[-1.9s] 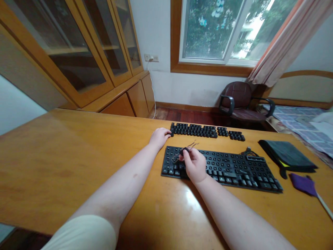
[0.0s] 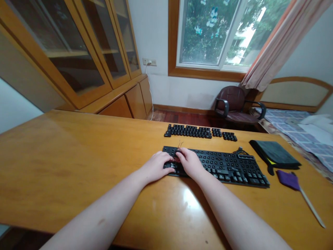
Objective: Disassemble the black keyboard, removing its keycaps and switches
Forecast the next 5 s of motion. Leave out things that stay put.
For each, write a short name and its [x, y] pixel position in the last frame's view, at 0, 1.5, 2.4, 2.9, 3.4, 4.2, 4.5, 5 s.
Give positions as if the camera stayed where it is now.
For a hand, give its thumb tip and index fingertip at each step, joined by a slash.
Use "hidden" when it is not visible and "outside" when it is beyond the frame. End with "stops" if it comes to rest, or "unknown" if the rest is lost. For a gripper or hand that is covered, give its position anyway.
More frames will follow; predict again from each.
black keycap: hidden [173, 158] [168, 150] [175, 134] [174, 136] stops
left hand: [174, 171]/[176, 162] [173, 162]/[176, 156] [170, 151]/[169, 148] [176, 133]/[178, 132] [176, 138]/[176, 137] [175, 137]/[175, 135] stops

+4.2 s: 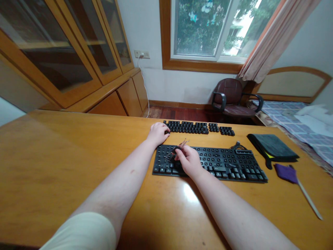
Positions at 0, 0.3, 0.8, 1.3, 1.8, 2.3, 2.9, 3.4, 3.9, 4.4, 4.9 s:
wire keycap puller with black handle: [178, 148] [179, 148] [179, 148] [178, 146] [171, 154] [176, 152] [178, 151] [167, 159] [177, 151] stops
left hand: [170, 134]/[169, 132] [169, 134]/[169, 132] [169, 134]/[169, 131] [169, 143]/[175, 143] [173, 168]/[173, 165] [173, 168]/[174, 166] [174, 168]/[174, 165] [171, 167]/[173, 165] [172, 162]/[173, 159] [170, 158]/[172, 155] [170, 159]/[173, 153]
right hand: [177, 150]/[175, 153] [177, 150]/[175, 153] [177, 150]/[175, 153] [177, 149]/[176, 153] [171, 158]/[170, 161] [175, 154]/[174, 158] [176, 153]/[175, 159] [168, 164]/[166, 162] [175, 154]/[173, 154] [176, 151]/[172, 152] [175, 152]/[170, 153]

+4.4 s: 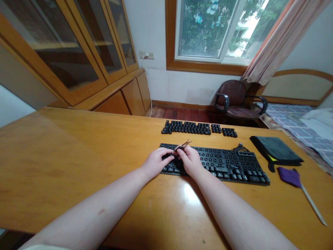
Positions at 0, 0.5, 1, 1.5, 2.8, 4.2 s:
wire keycap puller with black handle: [180, 148] [180, 149] [180, 147] [183, 146] [191, 142] [191, 143]
black keycap: hidden hidden [173, 154] [172, 153] [171, 129] [172, 132]
left hand: [173, 157]/[175, 154] [173, 158]/[175, 152] [172, 159]/[175, 146] [173, 157]/[172, 148] [173, 133]/[173, 128] [175, 135]/[175, 133]
right hand: [178, 150]/[174, 151] [177, 151]/[173, 152] [178, 149]/[176, 150] [180, 146]/[178, 149] [189, 142]/[188, 145] [188, 142]/[187, 145]

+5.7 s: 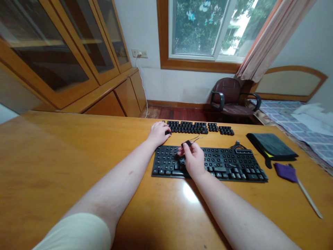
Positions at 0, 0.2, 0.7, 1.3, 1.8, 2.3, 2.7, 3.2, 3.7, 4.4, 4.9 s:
wire keycap puller with black handle: [187, 143] [187, 143] [187, 143] [183, 149] [176, 166] [184, 154] [186, 151] [181, 161] [182, 157] [186, 159] [189, 156]
black keycap: hidden hidden hidden hidden hidden hidden hidden hidden [172, 159] [167, 148] [175, 129]
left hand: [171, 135]/[170, 132] [170, 135]/[170, 133] [170, 135]/[170, 131] [174, 162]/[178, 157] [177, 170]/[176, 168] [179, 167]/[179, 165] [176, 165]/[178, 153] [174, 163]/[179, 156] [176, 163]/[176, 158] [169, 151]/[168, 145] [175, 130]/[177, 127]
right hand: [184, 144]/[183, 145] [185, 143]/[183, 146] [184, 143]/[183, 145] [181, 150]/[184, 157] [176, 169]/[176, 171] [182, 156]/[181, 161] [184, 153]/[181, 155] [179, 163]/[174, 163] [182, 157]/[176, 159] [182, 160]/[176, 160] [186, 157]/[180, 156]

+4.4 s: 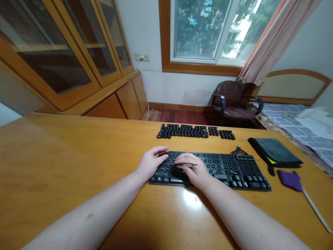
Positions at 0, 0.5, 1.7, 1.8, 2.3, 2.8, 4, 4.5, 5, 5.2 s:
wire keycap puller with black handle: [185, 165] [187, 162] [188, 160] [187, 160] [188, 159] [180, 158] [191, 152] [194, 149] [201, 147] [200, 147]
black keycap: [165, 153] [174, 134] [172, 136] [172, 137] [172, 137] hidden [173, 138] stops
black keycap: hidden hidden hidden hidden hidden hidden [181, 164] [181, 163] [174, 155] [179, 141]
left hand: [168, 156]/[167, 149] [175, 134]/[176, 131] [173, 139]/[173, 136] [173, 139]/[173, 136] [174, 139]/[174, 135] [175, 144]/[180, 143] [183, 171]/[183, 165] [181, 167]/[183, 157] [178, 158]/[175, 152] [180, 144]/[182, 139]
right hand: [181, 166]/[175, 166] [184, 163]/[178, 162] [183, 162]/[177, 161] [183, 162]/[178, 161] [183, 161]/[178, 160] [178, 162]/[180, 167] [188, 153]/[187, 160] [193, 148]/[192, 153] [202, 146]/[198, 149] [201, 146]/[198, 149]

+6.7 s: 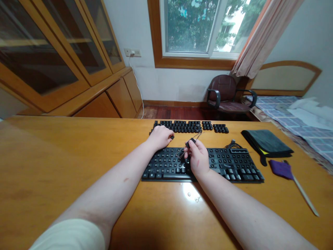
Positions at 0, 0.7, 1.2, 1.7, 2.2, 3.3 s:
wire keycap puller with black handle: [190, 142] [190, 142] [190, 143] [196, 140] [183, 153] [191, 149]
left hand: [172, 139]/[173, 136] [171, 135]/[171, 134] [170, 134]/[169, 133] [172, 129]/[174, 123] [183, 176]/[179, 165] [178, 163]/[183, 152]
right hand: [190, 141]/[187, 145] [189, 141]/[187, 145] [190, 141]/[187, 145] [196, 137]/[193, 138] [180, 158]/[181, 163] [188, 151]/[186, 154]

